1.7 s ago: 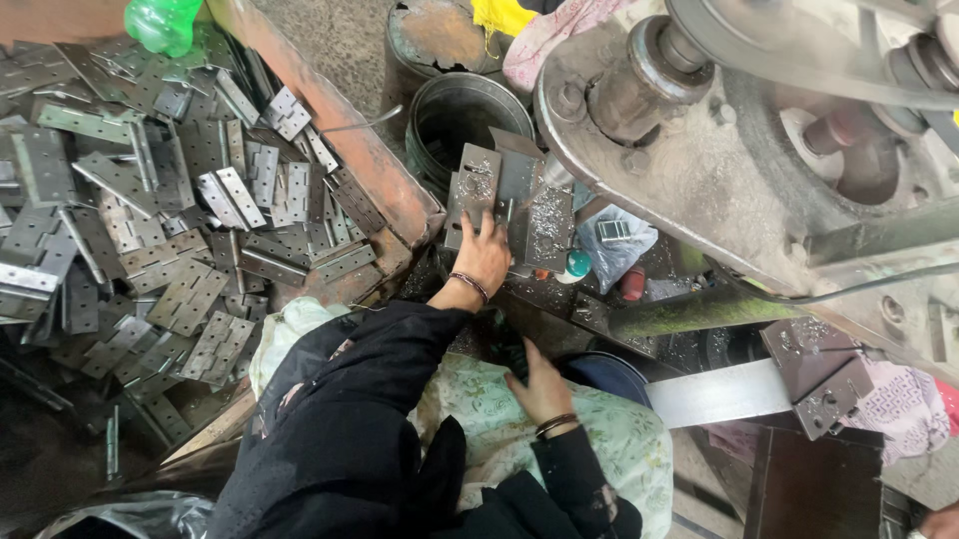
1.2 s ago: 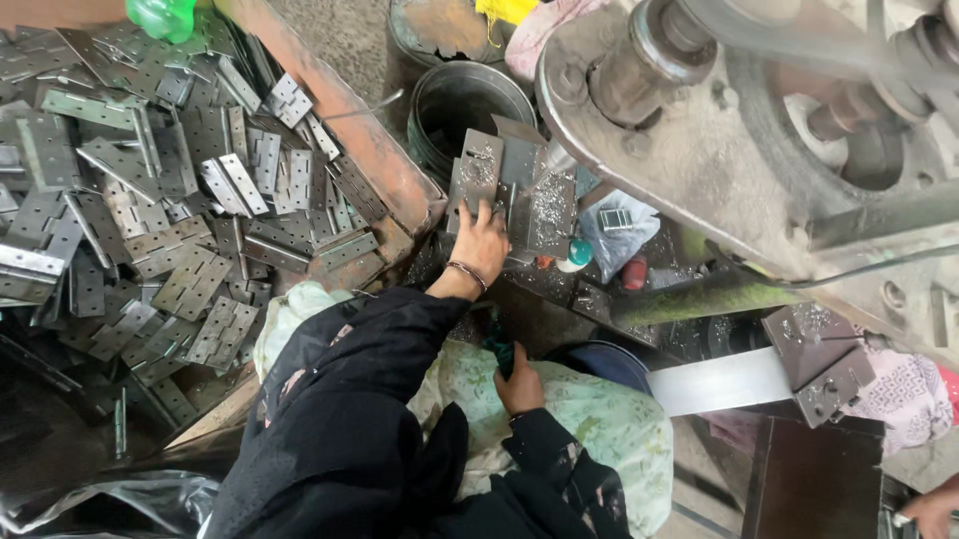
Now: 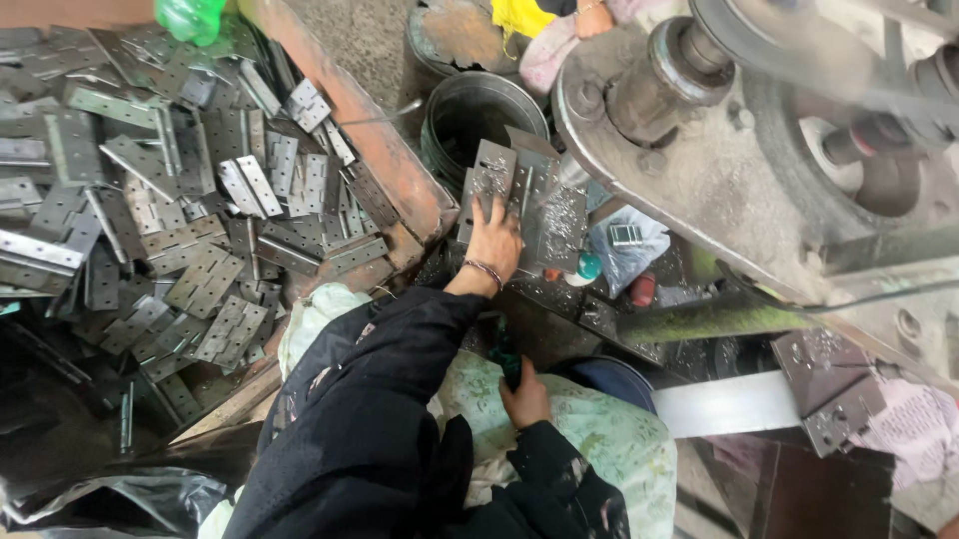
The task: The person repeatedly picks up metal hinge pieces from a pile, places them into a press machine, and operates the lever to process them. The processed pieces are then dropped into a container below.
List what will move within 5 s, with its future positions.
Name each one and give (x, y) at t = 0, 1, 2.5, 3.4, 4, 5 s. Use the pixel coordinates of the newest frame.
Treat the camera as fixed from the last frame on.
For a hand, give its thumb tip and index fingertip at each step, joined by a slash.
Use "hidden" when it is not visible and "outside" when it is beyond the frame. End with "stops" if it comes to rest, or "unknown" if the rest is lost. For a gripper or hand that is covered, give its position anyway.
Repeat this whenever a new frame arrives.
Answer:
steel butt hinge: (523, 196) (526, 163) stops
steel butt hinge: (232, 331) (232, 331) (510, 222) (514, 227) (514, 210) (511, 201)
press lever with dark green grip: (508, 364) (446, 402) (549, 355) (532, 353) (512, 348) (514, 334)
left hand: (518, 244)/(513, 225) (466, 201)/(458, 181) (505, 281)/(519, 267) (507, 252)/(503, 238) (506, 251)/(501, 235) (513, 228)/(503, 221)
right hand: (503, 381)/(525, 351) (530, 359)/(550, 335) (508, 365)/(531, 337) (497, 374)/(522, 350) (494, 374)/(518, 348) (503, 370)/(523, 345)

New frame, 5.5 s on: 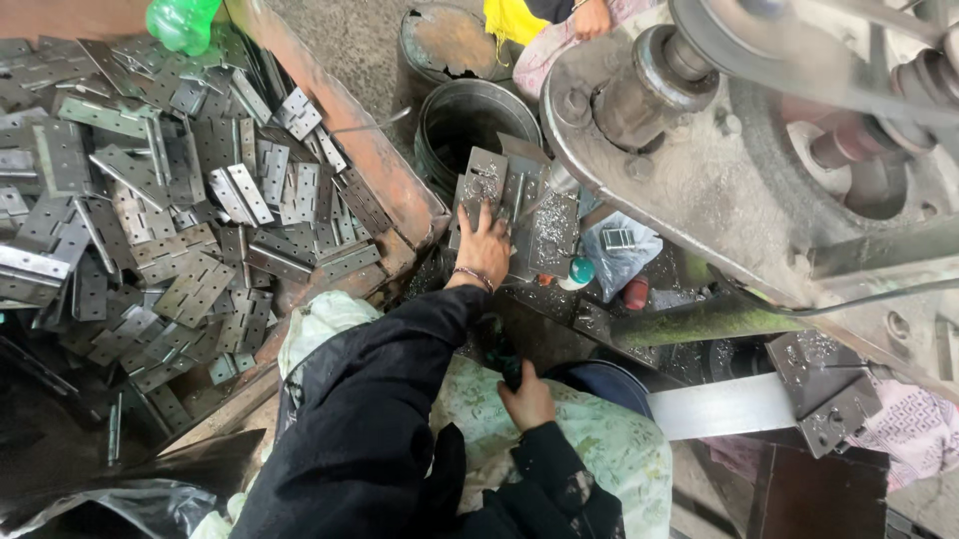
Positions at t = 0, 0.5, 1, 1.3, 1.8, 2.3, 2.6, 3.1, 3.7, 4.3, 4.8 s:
steel butt hinge: (515, 201) (511, 188) (509, 243) (515, 251) (536, 278) (518, 244) (510, 246) (510, 231) (513, 218) (512, 200) (517, 191)
press lever with dark green grip: (508, 367) (499, 363) (567, 401) (569, 378) (552, 365) (552, 365) (552, 365) (525, 347) (523, 353) (504, 354) (500, 351)
left hand: (506, 242)/(502, 226) (510, 240)/(506, 218) (492, 288)/(488, 276) (497, 290)/(498, 274) (520, 259)/(523, 247) (493, 260)/(500, 236) (510, 285)/(504, 272) (505, 266)/(503, 257) (504, 251)/(501, 244) (507, 230)/(500, 223) (513, 244)/(505, 228)
right hand: (500, 381)/(522, 354) (487, 390)/(513, 362) (502, 370)/(526, 347) (512, 373)/(536, 349) (549, 300)/(564, 278) (508, 297)/(514, 265) (513, 352)/(526, 321) (505, 383)/(525, 346) (502, 383)/(526, 352) (495, 383)/(519, 355) (507, 381)/(528, 354)

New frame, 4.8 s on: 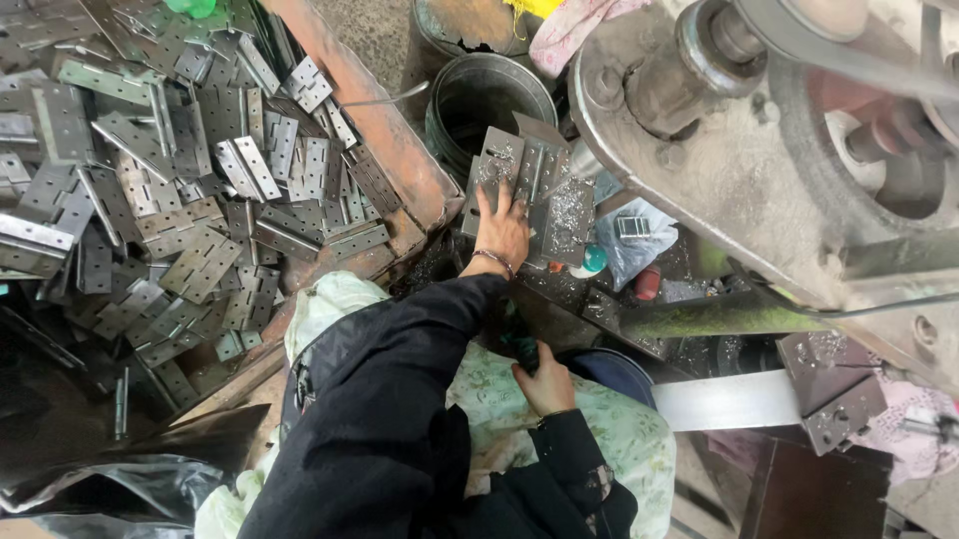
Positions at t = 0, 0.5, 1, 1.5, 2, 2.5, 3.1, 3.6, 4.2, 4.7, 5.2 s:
steel butt hinge: (201, 264) (201, 264) (202, 251) (203, 241) (518, 216) (516, 235) (517, 211) (515, 191) (525, 180) (529, 168) (525, 220)
press lever with dark green grip: (524, 349) (482, 377) (451, 383) (462, 378) (521, 396) (534, 362) (499, 356) (488, 353) (493, 359) (494, 342) (532, 370)
left hand: (527, 232)/(519, 215) (536, 226)/(539, 198) (280, 249)/(255, 227) (252, 251)/(211, 229) (493, 225)/(523, 192) (520, 257)/(520, 234) (516, 243)/(512, 221) (518, 233)/(513, 220) (519, 228)/(517, 210) (522, 216)/(520, 194) (511, 263)/(507, 252)
right hand: (515, 370)/(537, 344) (514, 367)/(541, 340) (534, 350)/(555, 327) (529, 353)/(552, 330) (514, 357)/(538, 330) (511, 359)/(536, 331) (501, 372)/(525, 345) (495, 375)/(520, 346) (499, 374)/(525, 346) (495, 369)/(520, 343) (511, 363)/(536, 337)

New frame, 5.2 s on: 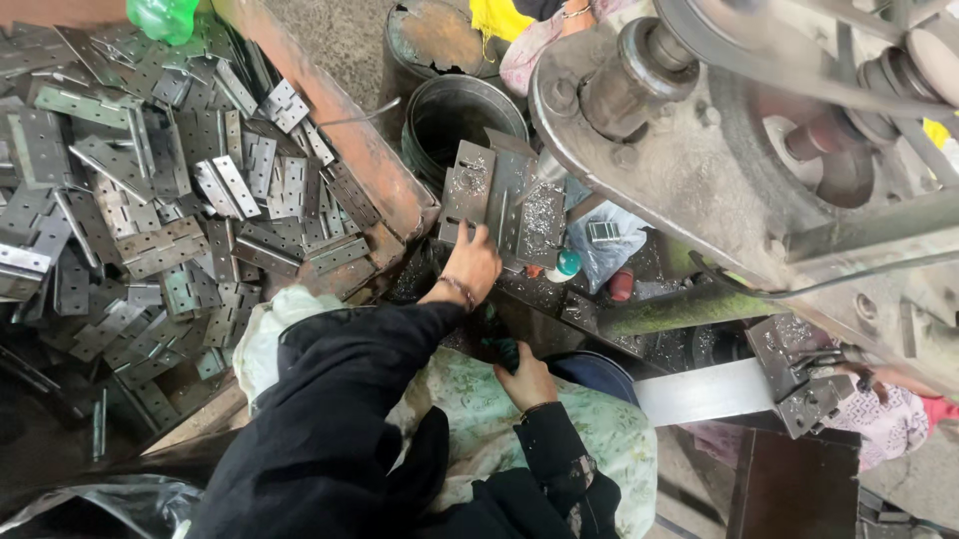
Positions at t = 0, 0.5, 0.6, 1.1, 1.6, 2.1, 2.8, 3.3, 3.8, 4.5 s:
steel butt hinge: (501, 223) (506, 252) (507, 259) (507, 233) (500, 220) (501, 218) (504, 213) (504, 208) (504, 197) (505, 180)
press lever with dark green grip: (505, 352) (513, 348) (521, 334) (513, 340) (504, 347) (502, 354) (506, 357) (502, 364) stops
left hand: (491, 268)/(487, 258) (503, 270)/(507, 251) (496, 277)/(508, 255) (468, 234)/(477, 191) (497, 257)/(490, 246) (496, 256)/(490, 246) (497, 250)/(492, 241) (494, 247)/(490, 240) (502, 246)/(495, 230) (499, 232)/(498, 209)
right hand: (496, 366)/(519, 340) (503, 357)/(527, 331) (517, 340)/(538, 313) (521, 278)/(523, 254) (497, 361)/(517, 325) (495, 372)/(516, 337) (495, 374)/(516, 346) (492, 375)/(514, 344) (483, 376)/(508, 349) (486, 369)/(508, 343)

